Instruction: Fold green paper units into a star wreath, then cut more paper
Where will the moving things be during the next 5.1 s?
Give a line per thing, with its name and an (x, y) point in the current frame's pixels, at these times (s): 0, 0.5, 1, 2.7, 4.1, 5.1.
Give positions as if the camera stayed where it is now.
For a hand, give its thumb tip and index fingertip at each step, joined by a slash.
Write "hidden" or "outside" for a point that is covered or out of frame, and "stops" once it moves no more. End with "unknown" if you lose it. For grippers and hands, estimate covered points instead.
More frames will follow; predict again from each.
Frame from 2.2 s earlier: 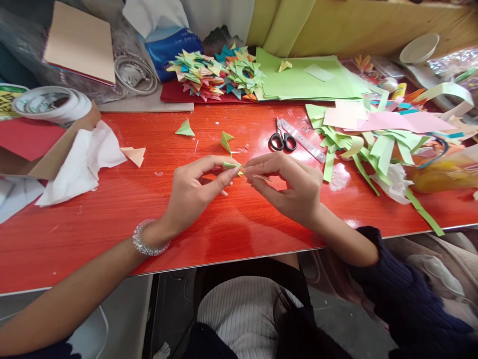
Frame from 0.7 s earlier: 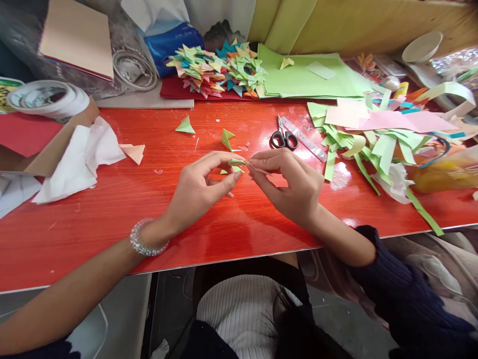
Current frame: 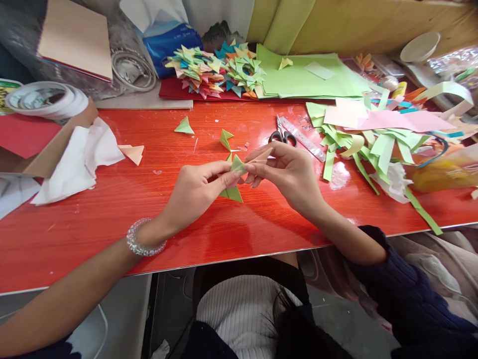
chain of green and pink folded paper units: (234, 182) (226, 184) (223, 184) (201, 164) (212, 175) (225, 176)
peach folded paper unit: (259, 158) (248, 161) (243, 164) (207, 134) (226, 147) (228, 146)
green folded paper unit: hidden hidden hidden hidden (243, 142) (256, 145)
left hand: (245, 173)/(242, 182) (243, 166)/(235, 183) (243, 169)/(230, 185) (207, 140)/(210, 148) (228, 152)/(224, 155) (233, 161)/(228, 161)
right hand: (245, 161)/(255, 169) (239, 168)/(246, 178) (236, 172)/(244, 180) (225, 259)/(225, 253) (241, 146)/(239, 134) (242, 154)/(252, 150)

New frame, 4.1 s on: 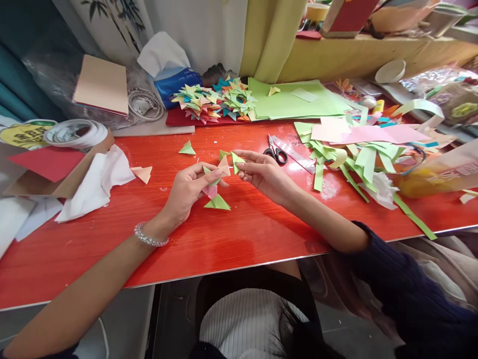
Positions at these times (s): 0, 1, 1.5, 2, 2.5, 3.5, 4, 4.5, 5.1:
chain of green and pink folded paper units: (212, 190) (223, 191) (235, 187) (231, 190) (233, 191) (234, 184) stops
peach folded paper unit: (223, 167) (225, 166) (223, 174) (226, 174) (224, 174) (224, 179) stops
green folded paper unit: (238, 162) (247, 164) (252, 160) (253, 164) (253, 170) (253, 169) (252, 177) (254, 180) (251, 189)
left hand: (224, 171)/(222, 173) (230, 178)/(225, 178) (232, 182)/(234, 183) (229, 182)/(229, 181) (227, 184)/(227, 181) (228, 185)/(232, 178) stops
right hand: (236, 165)/(234, 155) (236, 173)/(244, 168) (244, 171)/(242, 162) (242, 173)/(242, 171) (243, 177)/(240, 176) (242, 178)/(242, 177) (247, 180)/(236, 179) (248, 180)/(239, 181) (248, 187)/(234, 188)

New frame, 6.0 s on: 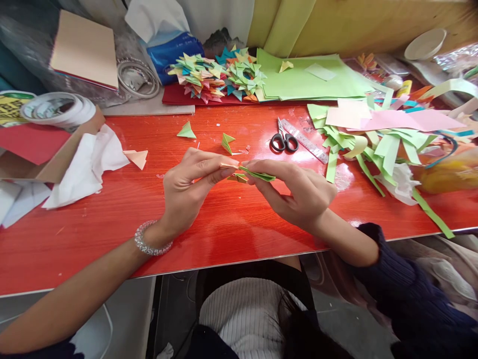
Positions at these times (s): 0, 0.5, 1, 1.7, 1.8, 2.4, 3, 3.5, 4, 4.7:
chain of green and pink folded paper units: (238, 177) (237, 176) (239, 175) (228, 166) stops
green folded paper unit: (261, 176) (262, 174) (258, 165) (257, 160) (257, 161) (257, 165) (252, 177) (250, 176) (248, 177) (243, 175)
left hand: (232, 172)/(240, 165) (230, 172)/(240, 163) (237, 167)/(241, 164) (237, 173)/(238, 163) (238, 174)/(238, 160) (238, 174)/(240, 155) (237, 175)/(242, 156) (236, 175)/(241, 157) stops
right hand: (260, 174)/(245, 171) (255, 171)/(248, 168) (253, 170)/(246, 165) (254, 169)/(245, 159) (255, 166)/(244, 159) (254, 170)/(244, 163) (254, 178)/(238, 175) (252, 176)/(237, 174) (250, 176)/(237, 175) (251, 176)/(233, 172)

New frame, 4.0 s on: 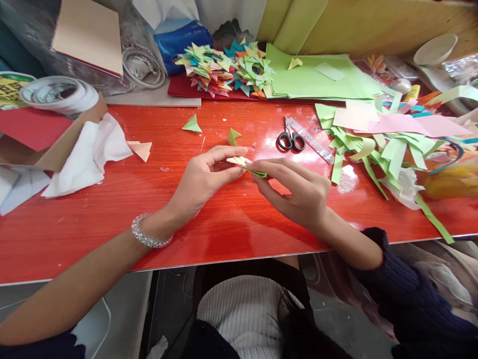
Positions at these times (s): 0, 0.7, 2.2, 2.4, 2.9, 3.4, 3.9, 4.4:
chain of green and pink folded paper units: (238, 161) (236, 161) (239, 161) (238, 162) (239, 160) (238, 162) (254, 174) (240, 185)
green folded paper unit: (258, 174) (253, 171) (263, 165) (262, 168) (262, 163) (264, 164) (265, 158) (264, 159)
left hand: (245, 170)/(251, 152) (245, 168)/(247, 153) (245, 165)/(251, 159) (244, 165)/(251, 159) (241, 162)/(252, 157) (243, 165)/(254, 160) (253, 172)/(253, 175) (248, 162)/(249, 168)
right hand: (260, 173)/(248, 170) (261, 172)/(243, 167) (265, 167)/(247, 165) (264, 167)/(246, 167) (258, 166)/(243, 158) (258, 169)/(245, 161) (258, 160)/(263, 171) (257, 153)/(267, 177)

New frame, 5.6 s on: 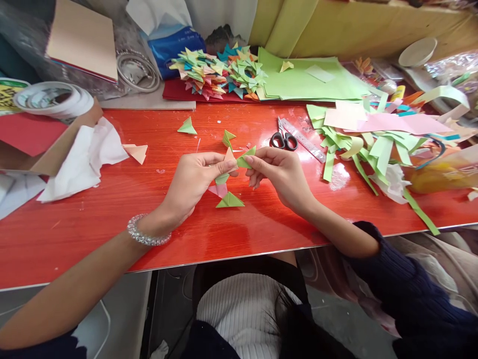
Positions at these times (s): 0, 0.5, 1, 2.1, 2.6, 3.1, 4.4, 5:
peach folded paper unit: (229, 157) (229, 158) (231, 160) (223, 158) hidden hidden (221, 172) (221, 172)
green folded paper unit: (246, 158) (246, 161) (247, 162) (239, 164) (231, 164) (228, 164) (233, 165) (233, 165)
pale green folded paper unit: (187, 127) (187, 127) (187, 127) (187, 127) (187, 127) (187, 127) (187, 127) (256, 149)
peach folded paper unit: (137, 153) (137, 153) (137, 153) (137, 153) (137, 153) (136, 154) (265, 144) hidden
left hand: (240, 157)/(238, 166) (239, 157)/(240, 167) (240, 161)/(238, 168) (238, 159)/(233, 170) (229, 167)/(225, 156) (227, 166)/(223, 163) (219, 150)/(218, 150) (243, 145)/(250, 144)
right hand: (245, 157)/(248, 168) (240, 163)/(249, 175) (241, 163)/(246, 173) (246, 150)/(244, 168) (158, 138)/(151, 136) (138, 159)/(138, 143) (257, 153)/(245, 151) (262, 130)/(245, 143)

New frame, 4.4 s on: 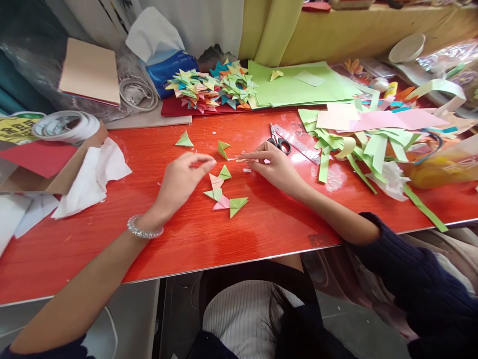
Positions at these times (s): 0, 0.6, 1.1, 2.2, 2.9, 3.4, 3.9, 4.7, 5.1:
chain of green and pink folded paper units: (222, 196) (222, 196) (222, 196) (228, 192) (236, 178) (238, 177) (237, 175) stops
green folded paper unit: (225, 174) (225, 174) (225, 174) (229, 166) stops
pale green folded paper unit: (184, 141) (242, 160) (245, 152) (248, 160) (258, 155) (259, 154) (259, 164) stops
left hand: (213, 160)/(213, 160) (233, 156)/(239, 154) (240, 162)/(236, 157) (235, 176)/(233, 163) (236, 171)/(232, 164) (237, 174)/(232, 166) (235, 173)/(232, 167) (238, 175)/(234, 167) (234, 173)/(233, 167)
right hand: (251, 161)/(239, 159) (248, 141)/(235, 153) (240, 159)/(243, 157) (240, 166)/(241, 163) (247, 165)/(247, 168) (247, 161)/(254, 173) (253, 166)/(246, 171) (256, 164)/(246, 163) (259, 163)/(245, 171)

